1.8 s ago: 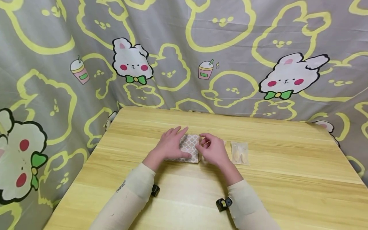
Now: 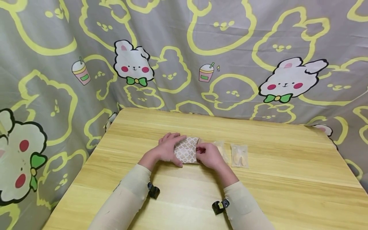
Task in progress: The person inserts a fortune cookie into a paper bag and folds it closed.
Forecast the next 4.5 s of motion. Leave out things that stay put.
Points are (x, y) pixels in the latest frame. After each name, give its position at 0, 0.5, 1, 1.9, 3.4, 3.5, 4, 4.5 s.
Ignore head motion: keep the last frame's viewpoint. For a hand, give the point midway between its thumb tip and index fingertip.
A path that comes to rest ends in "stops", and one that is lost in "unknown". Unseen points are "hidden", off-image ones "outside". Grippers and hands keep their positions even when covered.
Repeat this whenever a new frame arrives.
right hand: (196, 154) (193, 151) (193, 153) (194, 149) (223, 150) (223, 152) (222, 153) (221, 155)

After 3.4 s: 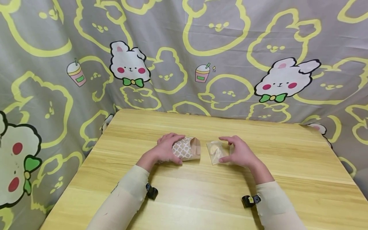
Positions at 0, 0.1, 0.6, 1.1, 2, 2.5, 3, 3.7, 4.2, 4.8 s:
wrapped fortune cookie: (216, 152) (216, 152) (216, 152) (216, 152) (210, 149) (205, 149) (201, 148) (198, 149) (197, 149) (195, 149)
right hand: (220, 150) (220, 151) (219, 153) (218, 154) (213, 152) (208, 151) (204, 150) (200, 151) (204, 147) (201, 151)

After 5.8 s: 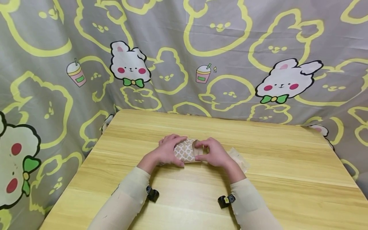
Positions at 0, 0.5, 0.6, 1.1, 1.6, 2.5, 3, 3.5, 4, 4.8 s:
wrapped fortune cookie: (238, 159) (238, 159) (238, 159) (238, 159) (238, 162) (237, 162) (238, 162) (238, 162) (236, 163) (222, 155)
right hand: (195, 153) (203, 151) (207, 150) (228, 154) (238, 159) (240, 160) (242, 163) (242, 162) (240, 163) (226, 156)

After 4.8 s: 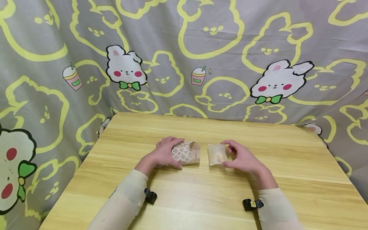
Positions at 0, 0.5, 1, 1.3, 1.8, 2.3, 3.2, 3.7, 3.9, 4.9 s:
wrapped fortune cookie: (217, 155) (205, 154) (202, 152) (200, 153) (198, 154) (197, 154) (194, 152) (193, 152) (193, 152) hidden
right hand: (222, 156) (209, 155) (206, 153) (204, 153) (200, 154) (204, 154) (198, 154) (196, 154) (196, 154) (197, 151)

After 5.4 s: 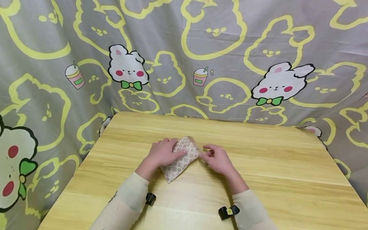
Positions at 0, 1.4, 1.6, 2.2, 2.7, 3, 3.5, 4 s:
patterned paper bag: (179, 160) (198, 149) (199, 149) (201, 152) stops
left hand: (182, 146) (193, 142) (193, 143) (197, 144) stops
right hand: (201, 152) (214, 138) (214, 138) (207, 142) stops

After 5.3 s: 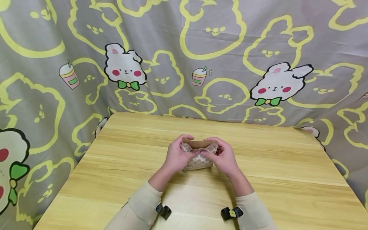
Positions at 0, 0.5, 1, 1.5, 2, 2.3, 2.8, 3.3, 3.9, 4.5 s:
right hand: (205, 148) (205, 148) (206, 149) (210, 146) (213, 142) (212, 143) (211, 145) (212, 144) (205, 146) (210, 146)

